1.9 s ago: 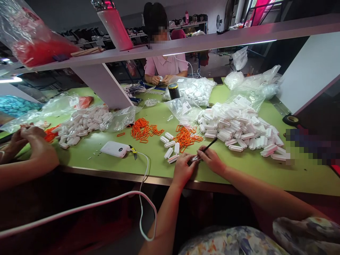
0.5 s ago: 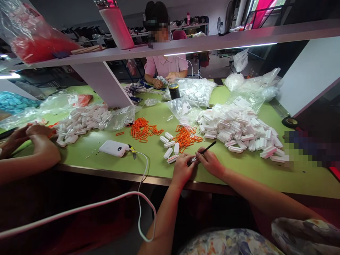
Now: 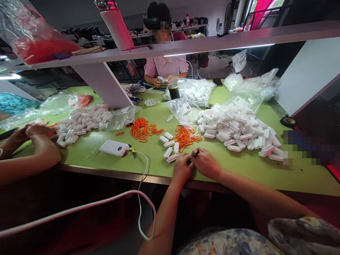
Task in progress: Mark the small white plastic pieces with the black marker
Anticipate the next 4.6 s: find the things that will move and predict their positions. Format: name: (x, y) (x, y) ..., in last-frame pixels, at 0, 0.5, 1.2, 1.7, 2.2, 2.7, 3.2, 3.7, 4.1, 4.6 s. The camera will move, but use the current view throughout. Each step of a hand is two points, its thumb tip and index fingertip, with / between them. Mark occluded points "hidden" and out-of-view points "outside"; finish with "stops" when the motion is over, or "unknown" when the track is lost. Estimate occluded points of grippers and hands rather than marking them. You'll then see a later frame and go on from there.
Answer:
black marker: (197, 154) (205, 146) (202, 147) (205, 145) (194, 151) (201, 147) (206, 145) (206, 144) (195, 150) (206, 144)
right hand: (191, 156)/(192, 160) (195, 151)/(196, 155) (192, 152)/(194, 156) (194, 151)/(196, 154) (189, 155)/(190, 157) (194, 152)/(193, 155) (196, 150)/(196, 153) (195, 150)/(196, 154) (191, 154)/(191, 156) (195, 149)/(197, 153)

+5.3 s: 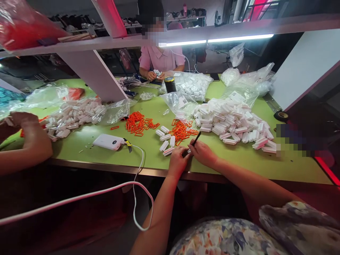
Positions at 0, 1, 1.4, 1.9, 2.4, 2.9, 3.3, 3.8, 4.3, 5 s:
black marker: (196, 140) (195, 140) (202, 144) (206, 153) (221, 114) (216, 137) (212, 142) (210, 139) (205, 142) (207, 140)
small white plastic piece: (189, 151) (189, 151) (193, 149) (196, 146) hidden hidden hidden hidden hidden hidden
small white plastic piece: (172, 142) (172, 142) (172, 142) (172, 142) (173, 140) (190, 152) (190, 154) stops
left hand: (190, 153)/(191, 151) (190, 153)/(190, 151) (191, 153)/(190, 151) (189, 153)/(188, 146) (175, 140)/(173, 139) (191, 151)/(189, 150) (193, 156)/(191, 150) (192, 155)/(193, 153) stops
right hand: (189, 146)/(190, 149) (189, 146)/(189, 149) (192, 143)/(191, 146) (201, 145)/(197, 145) (212, 104)/(211, 100) (201, 133)/(196, 138) (196, 142)/(197, 145) (198, 141)/(200, 148) stops

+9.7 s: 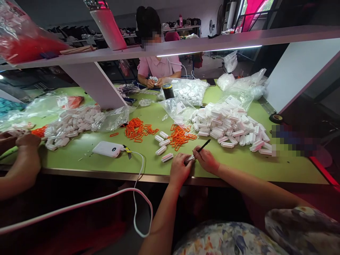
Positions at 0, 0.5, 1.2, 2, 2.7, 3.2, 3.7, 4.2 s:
black marker: (203, 147) (196, 151) (201, 150) (204, 148) (195, 149) (202, 148) stops

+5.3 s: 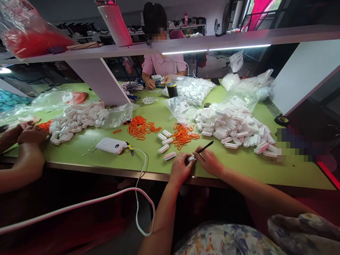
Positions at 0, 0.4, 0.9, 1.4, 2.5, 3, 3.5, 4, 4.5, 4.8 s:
black marker: (205, 148) (214, 141) (215, 142) (214, 142) (212, 152) (200, 136) (196, 136) (209, 155) (208, 160) (208, 161)
left hand: (193, 161)/(192, 158) (193, 160)/(192, 159) (192, 161)/(193, 158) (192, 161)/(192, 159) (194, 161)/(194, 157) (193, 159)/(193, 157) (193, 159)/(193, 156) (193, 160)/(193, 157) (194, 159)/(196, 153) (191, 160)/(193, 151)
right hand: (194, 153)/(195, 156) (200, 143)/(201, 148) (202, 144)/(202, 149) (200, 145)/(201, 150) (199, 146)/(198, 148) (195, 131)/(194, 133) (187, 124)/(189, 119) (201, 147)/(200, 150) (197, 161)/(196, 155) (198, 158)/(195, 155)

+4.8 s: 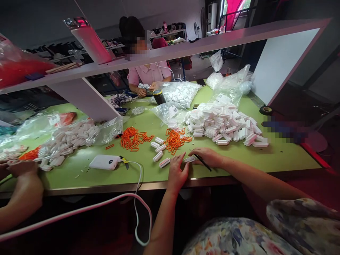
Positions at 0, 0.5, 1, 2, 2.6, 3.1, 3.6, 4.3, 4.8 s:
black marker: (202, 161) (200, 151) (201, 155) (204, 166) (204, 153) (200, 164) (200, 158) (211, 151) (204, 163)
left hand: (186, 162)/(186, 153) (187, 163)/(187, 157) (187, 163)/(188, 158) (187, 163)/(188, 158) (187, 162)/(188, 158) (183, 157)/(184, 157) (179, 151)/(181, 152) (183, 157)/(184, 157) (186, 161)/(187, 158)
right hand: (192, 160)/(189, 157) (195, 142)/(193, 143) unknown

